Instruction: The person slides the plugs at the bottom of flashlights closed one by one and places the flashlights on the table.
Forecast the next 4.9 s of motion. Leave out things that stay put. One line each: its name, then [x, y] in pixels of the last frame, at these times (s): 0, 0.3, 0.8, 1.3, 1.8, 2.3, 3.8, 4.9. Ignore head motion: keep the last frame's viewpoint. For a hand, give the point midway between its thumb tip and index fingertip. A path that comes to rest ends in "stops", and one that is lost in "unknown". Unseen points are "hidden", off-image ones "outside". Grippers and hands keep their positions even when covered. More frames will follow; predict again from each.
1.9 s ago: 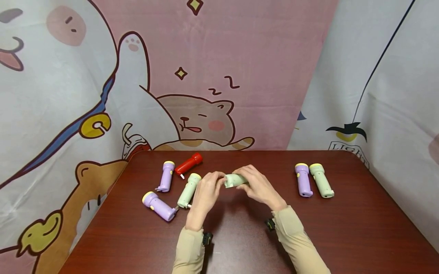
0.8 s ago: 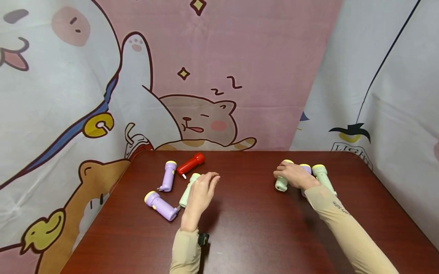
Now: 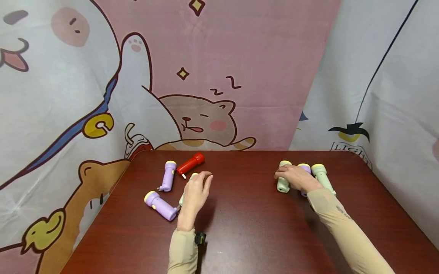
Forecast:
light green flashlight: [188, 191] [188, 191] [191, 189] [191, 189] [191, 189] [194, 186] [217, 175] [225, 174]
left hand: [213, 176] [200, 175] [194, 182] [195, 186] [195, 189] [198, 186] [218, 171] [226, 169]
right hand: [286, 178] [285, 178] [274, 174] [265, 182] [262, 182] [260, 182] [238, 186] [234, 188]

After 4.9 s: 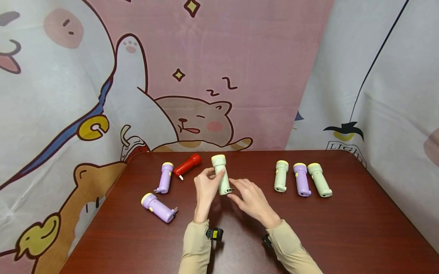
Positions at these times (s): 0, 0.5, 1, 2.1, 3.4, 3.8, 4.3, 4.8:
light green flashlight: [222, 175] [222, 175] [222, 175] [223, 174] [229, 176] [238, 171] [259, 173] [260, 175]
left hand: [223, 170] [223, 170] [224, 171] [225, 170] [229, 171] [240, 167] [263, 172] [265, 173]
right hand: [231, 188] [231, 188] [231, 188] [232, 187] [235, 189] [264, 176] [304, 172] [306, 173]

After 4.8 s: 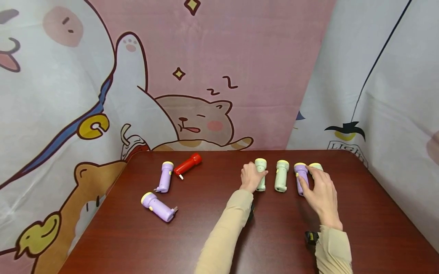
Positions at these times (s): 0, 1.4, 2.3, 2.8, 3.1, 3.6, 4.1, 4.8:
purple flashlight: [158, 207] [158, 207] [158, 207] [158, 207] [157, 206] [171, 190] [196, 177] [217, 174]
left hand: [265, 173] [218, 168] [152, 198] [156, 206] [157, 205] [172, 189] [198, 176] [219, 174]
right hand: [306, 173] [296, 176] [290, 177] [288, 178] [286, 178] [275, 179] [261, 181] [242, 183]

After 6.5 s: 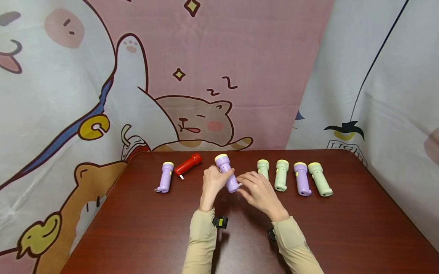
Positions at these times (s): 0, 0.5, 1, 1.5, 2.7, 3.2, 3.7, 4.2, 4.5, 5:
purple flashlight: [228, 174] [227, 173] [227, 174] [227, 174] [229, 174] [230, 174] [230, 174] [235, 171] [239, 171] [247, 175]
left hand: [230, 174] [230, 174] [230, 174] [231, 174] [233, 174] [234, 175] [235, 175] [238, 172] [243, 172] [252, 175]
right hand: [239, 186] [239, 186] [239, 186] [239, 186] [239, 185] [239, 186] [239, 186] [247, 183] [260, 178] [267, 180]

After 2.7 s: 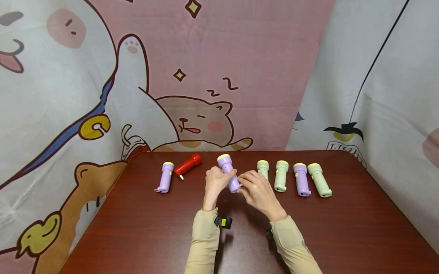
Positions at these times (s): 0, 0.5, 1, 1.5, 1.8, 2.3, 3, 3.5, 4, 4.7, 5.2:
purple flashlight: [230, 174] [230, 174] [231, 174] [235, 171] [239, 172] [247, 175] stops
left hand: [233, 175] [234, 175] [235, 175] [238, 172] [243, 172] [252, 176] [251, 176] [231, 167] [196, 161] [188, 166] [192, 164]
right hand: [239, 185] [239, 187] [239, 187] [247, 183] [260, 179] [267, 181] [262, 181] [262, 181] [261, 182] [257, 184] [255, 184]

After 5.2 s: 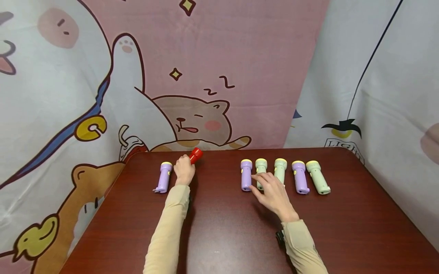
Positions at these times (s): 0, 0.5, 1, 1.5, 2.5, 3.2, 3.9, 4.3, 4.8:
red flashlight: [190, 161] [201, 160] [215, 163] [226, 166] [231, 168] stops
left hand: [190, 163] [204, 161] [217, 164] [228, 167] [233, 170] [235, 171] stops
right hand: [253, 183] [246, 184] [238, 183] [235, 184] [238, 185] stops

